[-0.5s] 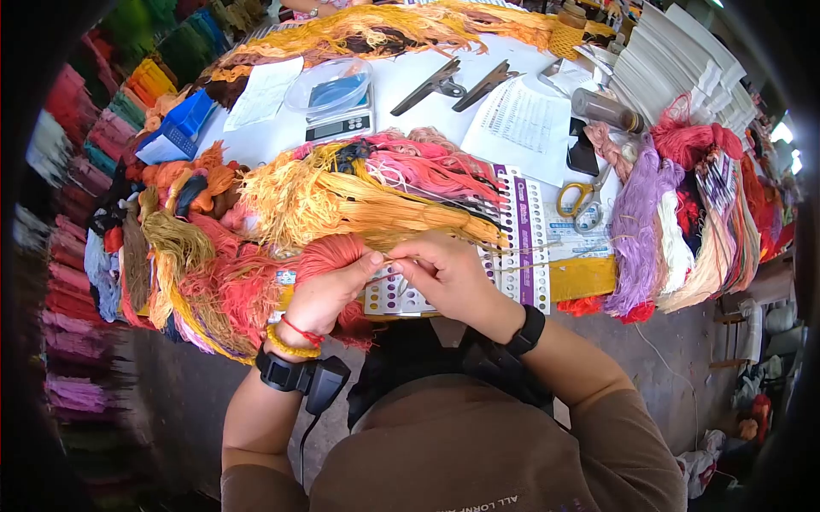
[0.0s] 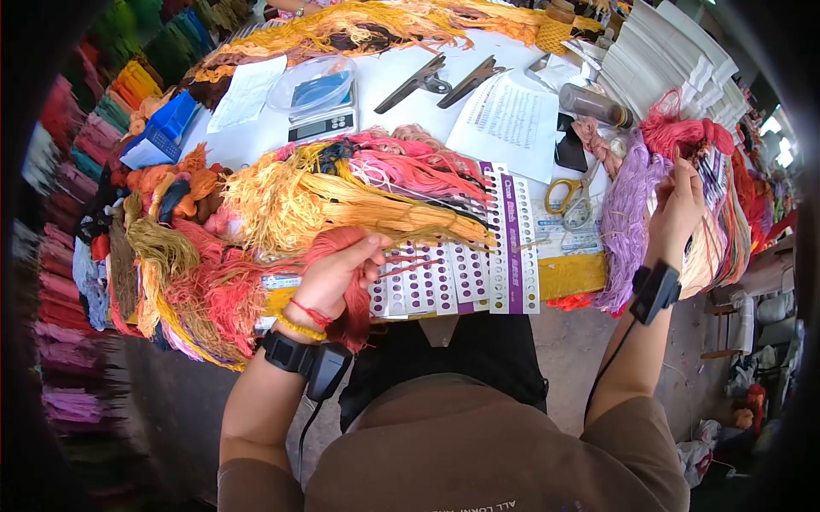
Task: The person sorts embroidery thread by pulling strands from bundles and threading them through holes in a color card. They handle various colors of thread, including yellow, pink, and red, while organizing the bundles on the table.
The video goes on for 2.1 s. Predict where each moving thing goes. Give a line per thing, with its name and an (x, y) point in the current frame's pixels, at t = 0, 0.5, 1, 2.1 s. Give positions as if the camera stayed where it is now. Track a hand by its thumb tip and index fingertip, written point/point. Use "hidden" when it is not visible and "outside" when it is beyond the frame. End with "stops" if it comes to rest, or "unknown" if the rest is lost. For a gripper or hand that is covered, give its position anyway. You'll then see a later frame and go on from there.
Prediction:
coral-red thread bundle: (341, 251) (385, 254) (394, 247) (386, 251)
golden-brown thread strand: (436, 253) (452, 244) (456, 240) (454, 236)
left hand: (374, 238)/(390, 244) (429, 250)/(436, 260) (436, 252)/(439, 261) (419, 239)/(434, 241)
right hand: (666, 158)/(657, 155) (456, 254)/(460, 251) stops

